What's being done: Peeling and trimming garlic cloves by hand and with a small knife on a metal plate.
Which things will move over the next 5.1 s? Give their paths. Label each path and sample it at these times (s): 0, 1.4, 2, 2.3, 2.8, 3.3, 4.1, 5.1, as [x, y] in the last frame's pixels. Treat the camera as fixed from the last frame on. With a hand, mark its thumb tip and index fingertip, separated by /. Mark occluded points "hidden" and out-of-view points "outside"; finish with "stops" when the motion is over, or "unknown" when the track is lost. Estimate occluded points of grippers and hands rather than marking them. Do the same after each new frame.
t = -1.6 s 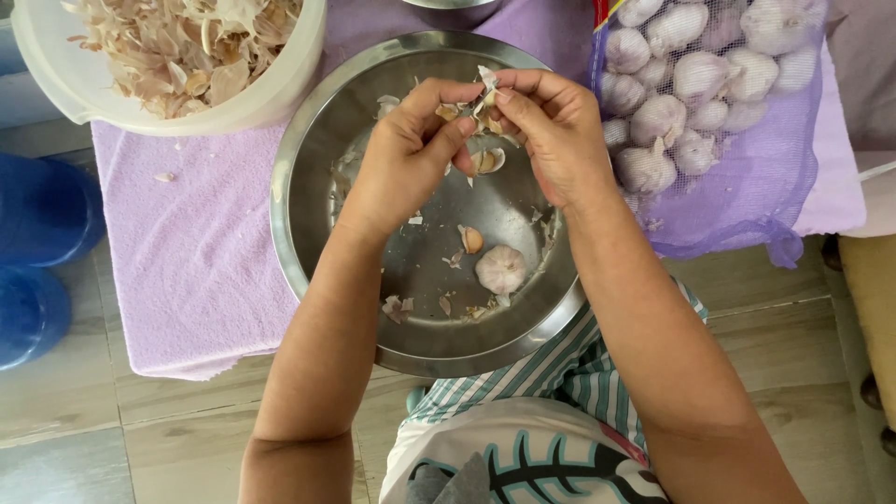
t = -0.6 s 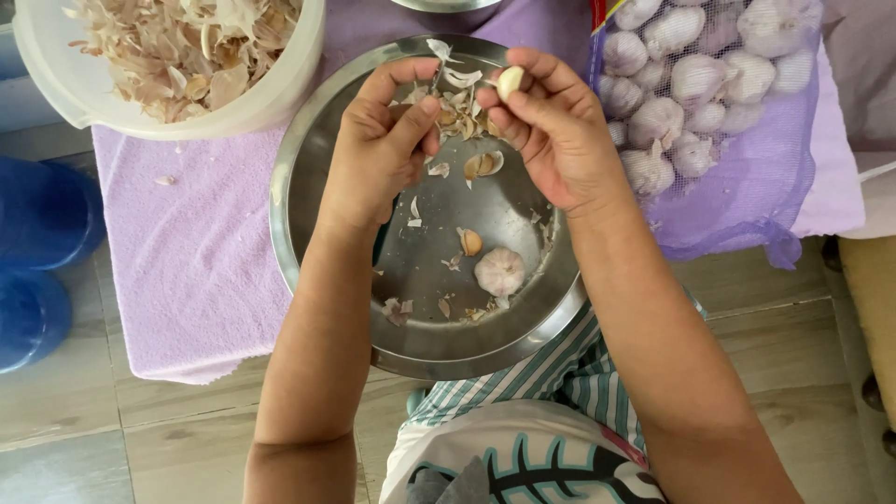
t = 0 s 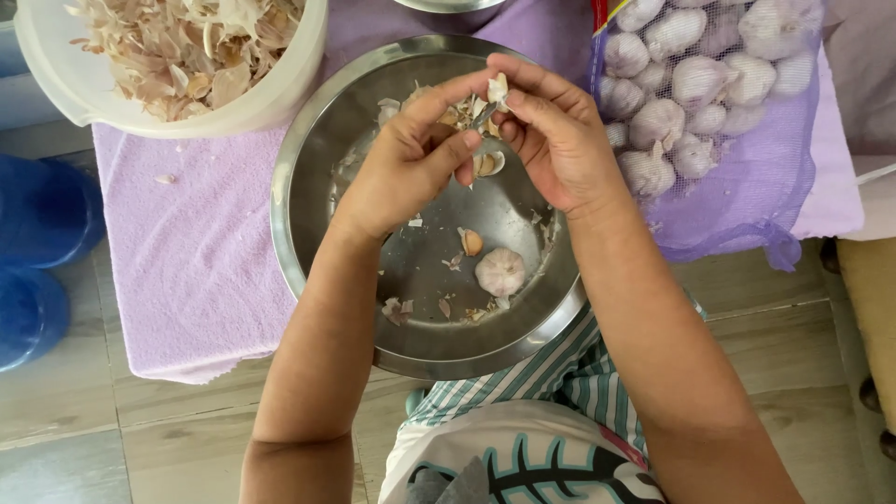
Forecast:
small knife with dark green handle: [437, 165] hidden hidden hidden [368, 125] [397, 150] [410, 161] [419, 162]
slender tan garlic clove: [470, 241] [470, 241] [449, 150] [410, 176] [429, 150] [451, 118] [452, 116] [485, 86]
left hand: [480, 137]/[493, 76] [415, 116]/[429, 96] [435, 115]/[432, 104] [417, 93]/[418, 80] [383, 76]/[382, 63] [444, 118]/[444, 120] [446, 110]/[448, 115] [447, 99]/[453, 99]

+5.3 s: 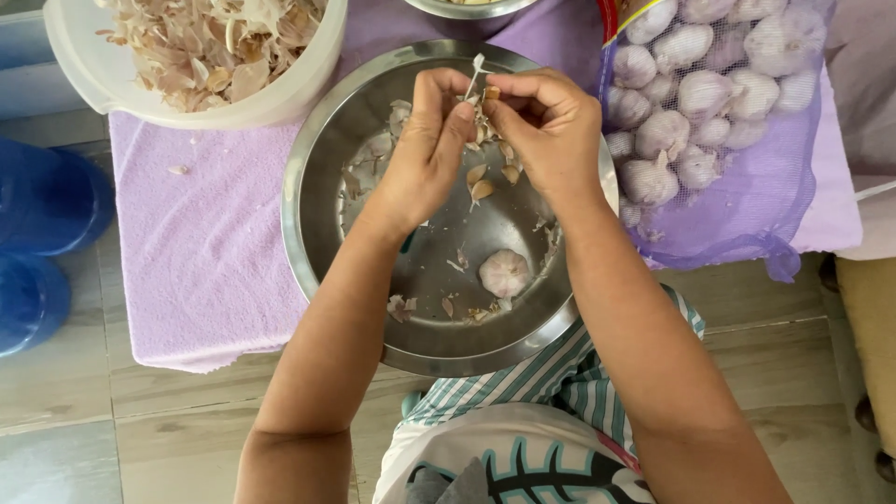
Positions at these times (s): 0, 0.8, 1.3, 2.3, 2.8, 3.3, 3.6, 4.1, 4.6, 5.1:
small knife with dark green handle: [441, 157] [444, 157] [444, 156] [444, 155] [445, 156] [451, 168] [459, 166] [459, 166] [463, 164] [447, 159]
slender tan garlic clove: [491, 95] [494, 101] [495, 100] [492, 96] [498, 94] [493, 94] [494, 88] [496, 92] [499, 84] [522, 67]
left hand: [467, 109]/[468, 99] [478, 123]/[484, 97] [477, 120]/[484, 106] [474, 116]/[484, 88] [478, 120]/[489, 94] [474, 111]/[484, 95] [474, 102]/[486, 87] [482, 109]/[492, 87] [472, 103]/[489, 80] [462, 99]/[468, 77]
right hand: [488, 102]/[490, 78] [495, 98]/[499, 96] [498, 99]/[498, 98] [484, 106]/[497, 90] [497, 95]/[501, 82] [496, 94]/[499, 80] [496, 91]/[497, 73] [489, 99]/[497, 75] [497, 95]/[495, 68] [529, 72]/[520, 52]

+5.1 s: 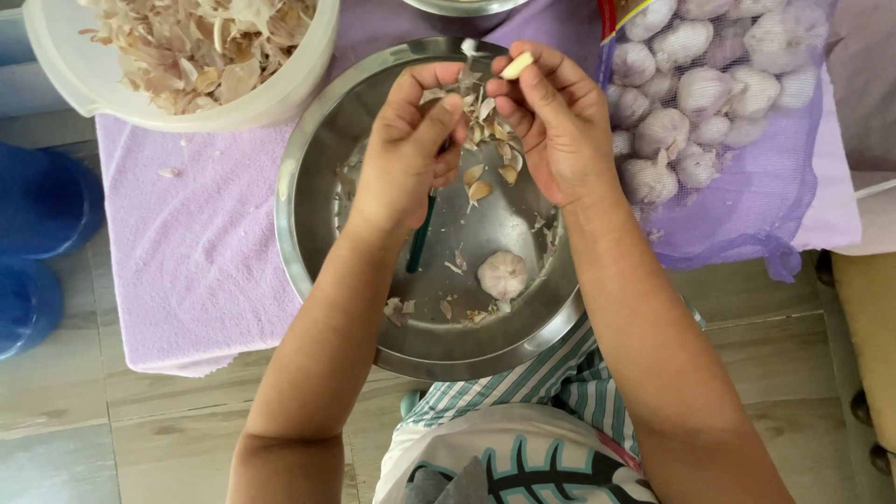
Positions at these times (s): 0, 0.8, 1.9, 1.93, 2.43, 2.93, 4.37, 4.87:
small knife with dark green handle: [441, 161] [440, 157] [443, 162] [443, 162] [445, 166] [449, 172] [418, 165] [421, 165]
slender tan garlic clove: [517, 66] [497, 87] [493, 79] [493, 80] [497, 86] [495, 86] hidden hidden
left hand: [456, 100]/[462, 77] [476, 120]/[480, 88] [468, 111]/[475, 77] [472, 114]/[478, 78] [477, 118]/[487, 83] [475, 115]/[487, 90] [435, 100]/[433, 79] [444, 102]/[450, 82]
right hand: [524, 71]/[514, 50] [491, 89]/[487, 73] [497, 85]/[497, 70] [498, 85]/[497, 69] [498, 85]/[498, 69] [500, 86]/[498, 71] outside [467, 182]/[463, 188]

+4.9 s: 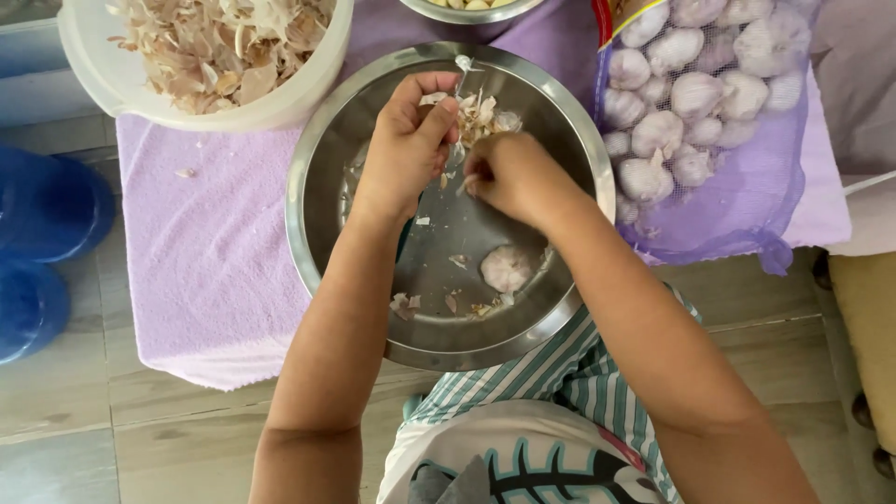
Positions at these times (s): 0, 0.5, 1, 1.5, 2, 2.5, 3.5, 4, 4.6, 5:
small knife with dark green handle: [430, 162] [439, 159] [444, 156] [445, 156] [408, 144] [425, 150] [449, 154] [438, 153] [435, 149] [407, 134]
tan garlic clove: [473, 185] [507, 84] [511, 86] [506, 83] [492, 102] [500, 97] [512, 82] [501, 88] [496, 104] [497, 100]
left hand: [452, 103]/[458, 85] [486, 125]/[495, 91] [486, 127]/[497, 95] [481, 120]/[493, 102] [436, 95]/[440, 79] [454, 105]/[453, 93] [487, 124]/[494, 84] [477, 114]/[488, 88] [468, 108]/[477, 79] [431, 85]/[436, 60]
right hand: [473, 181]/[469, 187] [505, 88]/[503, 65] [509, 92]/[505, 69] [504, 98]/[507, 75] [496, 110]/[483, 83] [499, 101]/[497, 81] [511, 87]/[504, 55] [504, 91]/[496, 60] [490, 111]/[489, 82] [495, 109]/[498, 87]

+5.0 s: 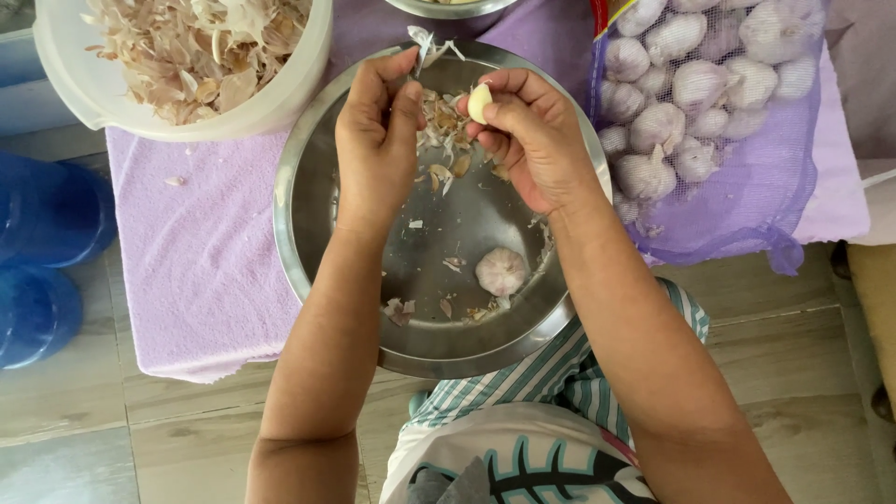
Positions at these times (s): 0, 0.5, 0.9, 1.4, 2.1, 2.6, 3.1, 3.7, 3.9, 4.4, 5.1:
small knife with dark green handle: [389, 140] [426, 164] [433, 173] [435, 171] [420, 160] [420, 163] [427, 167] [425, 168] [421, 169] [415, 170] [406, 173]
tan garlic clove: [479, 104] [485, 95] [490, 86] [488, 86] [482, 101] [487, 88] [486, 90] [483, 92] [482, 91] hidden hidden
whole garlic bulb: [500, 272] [500, 272] [500, 272] [500, 272] [500, 272] [500, 272] [500, 272] [500, 272] [500, 272] [500, 272] [489, 203]
left hand: [413, 87]/[417, 61] [460, 119]/[469, 92] [459, 115]/[469, 97] [460, 115]/[470, 98] [436, 99]/[441, 73] [452, 118]/[464, 84] [457, 116]/[476, 84] [460, 123]/[476, 88] [451, 118]/[467, 86] [436, 138]/[462, 116] [421, 139]/[443, 117]
right hand: [482, 109]/[484, 86] [485, 96]/[484, 75] [493, 90]/[492, 62] [502, 85]/[492, 58] [475, 117]/[480, 82] [476, 106]/[487, 72] [475, 105]/[486, 75] [473, 108]/[485, 84] [471, 107]/[482, 82] outside [485, 238]/[474, 191]

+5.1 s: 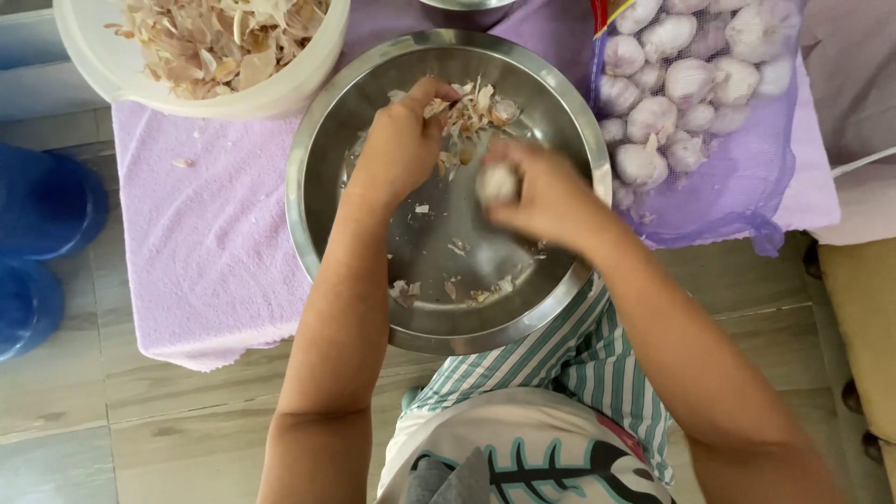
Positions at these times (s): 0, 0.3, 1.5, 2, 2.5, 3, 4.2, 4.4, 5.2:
small knife with dark green handle: [422, 151] [419, 152] [457, 155] [457, 157] hidden hidden hidden hidden hidden
whole garlic bulb: [498, 185] [501, 98] [525, 93] [522, 90] [513, 99] [512, 99] [522, 98] [519, 98] [511, 98]
left hand: [433, 124]/[455, 103] [461, 120]/[476, 109] [489, 120]/[513, 73] [490, 105]/[509, 68] [442, 105]/[454, 67] [453, 112]/[466, 95] [481, 128]/[511, 64] [480, 118]/[503, 63] [474, 118]/[488, 88]
right hand: [494, 218]/[483, 174] [481, 122]/[492, 74] [502, 107]/[510, 66] [501, 106]/[516, 61] [506, 118]/[509, 67] [524, 89]/[510, 67] [533, 80]/[518, 66] [526, 83]/[510, 66] [524, 89]/[509, 75]

